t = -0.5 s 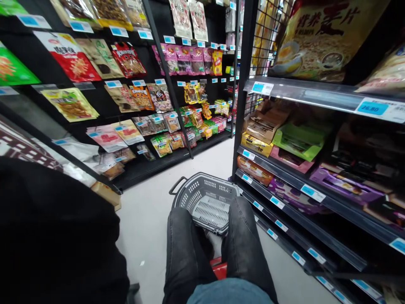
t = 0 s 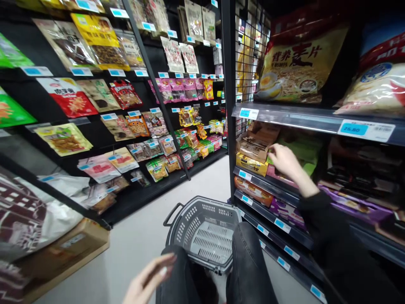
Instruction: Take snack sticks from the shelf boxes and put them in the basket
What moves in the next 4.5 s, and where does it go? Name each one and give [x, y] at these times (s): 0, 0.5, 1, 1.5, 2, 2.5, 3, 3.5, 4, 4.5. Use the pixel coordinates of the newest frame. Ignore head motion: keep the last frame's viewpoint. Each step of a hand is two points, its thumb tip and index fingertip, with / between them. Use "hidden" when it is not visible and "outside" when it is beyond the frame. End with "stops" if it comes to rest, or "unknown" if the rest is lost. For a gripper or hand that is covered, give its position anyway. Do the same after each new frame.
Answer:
beige wrapped snack stick: hidden hidden [230, 193] [216, 226] [216, 231] [218, 232] [216, 236] [224, 230] [224, 235] [229, 232]
left hand: [165, 269]/[171, 261] [190, 244]/[194, 244] [213, 202]/[205, 186] [210, 226]/[206, 217] [208, 240]/[203, 233] [203, 232]/[200, 234] [203, 240]/[206, 240] [222, 247]/[223, 248] [222, 263]/[222, 260] [202, 258]/[205, 257]
right hand: [267, 150]/[267, 148] [259, 138]/[258, 139] [241, 192]/[239, 198] [227, 228]/[226, 228] [230, 230]/[228, 223] [230, 229]/[228, 225] [230, 219]/[231, 215] [216, 233]/[220, 227] [229, 210]/[230, 214] [232, 195]/[232, 196]

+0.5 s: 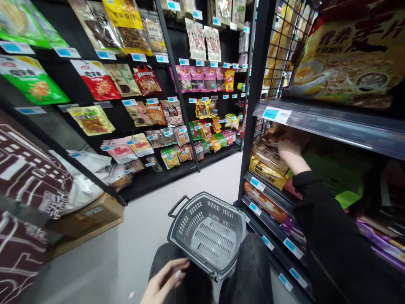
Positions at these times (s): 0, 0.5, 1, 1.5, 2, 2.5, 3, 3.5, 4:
beige wrapped snack stick: hidden [240, 210] [219, 249] [218, 256] [220, 259] [216, 261] [227, 252] [226, 256] [232, 245]
left hand: [186, 265]/[191, 260] [218, 224]/[212, 197] [211, 251]/[207, 235] [206, 270]/[202, 256] [202, 259]/[198, 258] [201, 267]/[205, 264] [222, 278]/[223, 276] [219, 291]/[220, 285] [199, 271]/[202, 267]
right hand: [283, 145]/[281, 145] [254, 216]/[251, 219] [231, 258]/[230, 255] [234, 261]/[233, 249] [235, 260]/[233, 250] [236, 245]/[237, 236] [217, 256]/[223, 246] [236, 229]/[236, 233] [240, 205]/[240, 205]

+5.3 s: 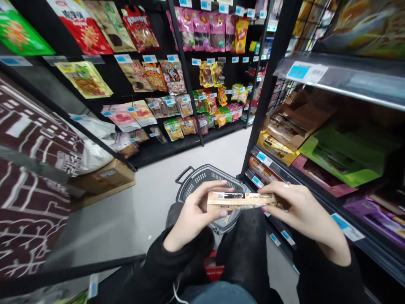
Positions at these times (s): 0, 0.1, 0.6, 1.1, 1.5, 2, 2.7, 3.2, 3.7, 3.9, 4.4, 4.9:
beige wrapped snack stick: [242, 200] [240, 207] [243, 208] [239, 202] [243, 214] [238, 222] [232, 196] [223, 207] [223, 207] [223, 207] [223, 207] hidden
left hand: [227, 212]/[224, 185] [229, 213]/[228, 198] [224, 208]/[223, 199] [223, 210]/[220, 198] [233, 223]/[235, 213] [245, 229]/[243, 229] [221, 225]/[218, 222] [212, 225]/[212, 223] [211, 224]/[212, 221] [215, 221]/[216, 218] [218, 221]/[219, 219] [230, 201]/[231, 183]
right hand: [264, 208]/[257, 197] [262, 216]/[254, 203] [272, 209]/[268, 201] [262, 203]/[264, 199] [252, 207]/[252, 201] [247, 194]/[244, 199] [242, 184]/[240, 187] [289, 119]/[289, 116] [296, 114]/[294, 114] [295, 116]/[295, 113] [298, 114]/[297, 112] [255, 187]/[252, 187]

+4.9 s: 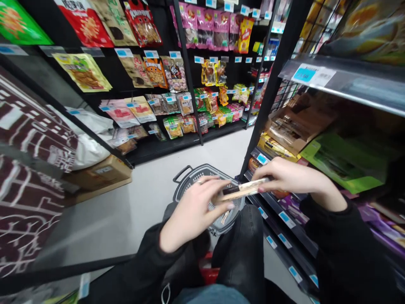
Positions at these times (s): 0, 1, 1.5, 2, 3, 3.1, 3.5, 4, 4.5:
beige wrapped snack stick: [240, 191] [233, 200] [226, 209] [226, 209] hidden hidden hidden hidden hidden
beige wrapped snack stick: hidden hidden hidden hidden [242, 167] [245, 175] [248, 186] [245, 194] [243, 206]
left hand: [231, 205]/[232, 186] [224, 220]/[224, 221] [206, 223]/[206, 221] [210, 227]/[212, 219] [242, 188]/[242, 187] [242, 198]/[241, 198] [241, 210]/[240, 200] [241, 220]/[240, 215] [246, 233]/[246, 224]
right hand: [256, 192]/[253, 191] [248, 181]/[248, 183] [241, 184]/[238, 185] [280, 133]/[280, 129] [240, 171]/[243, 169] [242, 174]/[247, 165] [255, 176]/[252, 166] [256, 176]/[249, 170] [249, 180]/[245, 180]

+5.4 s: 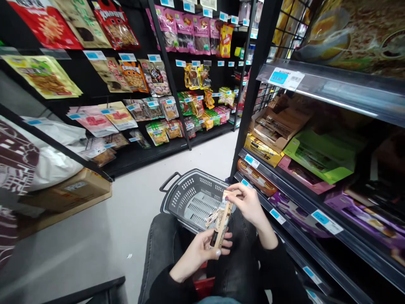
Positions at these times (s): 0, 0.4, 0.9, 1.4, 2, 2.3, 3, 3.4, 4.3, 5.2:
beige wrapped snack stick: [221, 223] [221, 212] [215, 219] hidden hidden hidden hidden hidden hidden hidden
beige wrapped snack stick: hidden hidden hidden hidden [270, 132] [231, 186] [238, 211] [239, 221] [216, 209] hidden
left hand: [224, 254]/[228, 233] [215, 231]/[212, 238] [194, 241]/[195, 239] [206, 234]/[207, 234] [213, 216]/[217, 213] [228, 211]/[231, 214] [234, 242]/[239, 242] [234, 254]/[230, 248] [195, 237]/[197, 239] [199, 236]/[204, 234]
right hand: [226, 197]/[226, 192] [233, 192]/[233, 192] [230, 185]/[226, 184] [269, 127]/[270, 128] [269, 130]/[268, 131] [223, 196]/[228, 188] [252, 178]/[255, 177] [256, 186]/[242, 179] [225, 194]/[225, 190] unknown

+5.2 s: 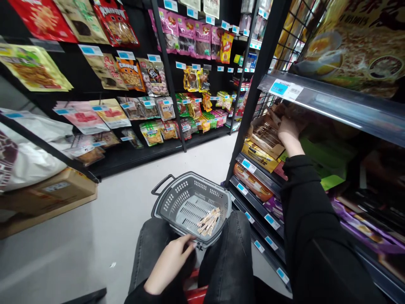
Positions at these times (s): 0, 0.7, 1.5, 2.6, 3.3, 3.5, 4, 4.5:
beige wrapped snack stick: hidden [237, 188] [236, 201] [209, 220] hidden hidden hidden hidden
beige wrapped snack stick: hidden hidden hidden hidden [276, 126] [265, 132] [231, 204] [231, 205]
left hand: [194, 243]/[199, 240] [224, 220]/[235, 227] [224, 234]/[223, 244] [188, 246]/[191, 240] [194, 241]/[198, 234] [209, 230]/[216, 229] [226, 227]/[225, 220] [226, 228]/[226, 225]

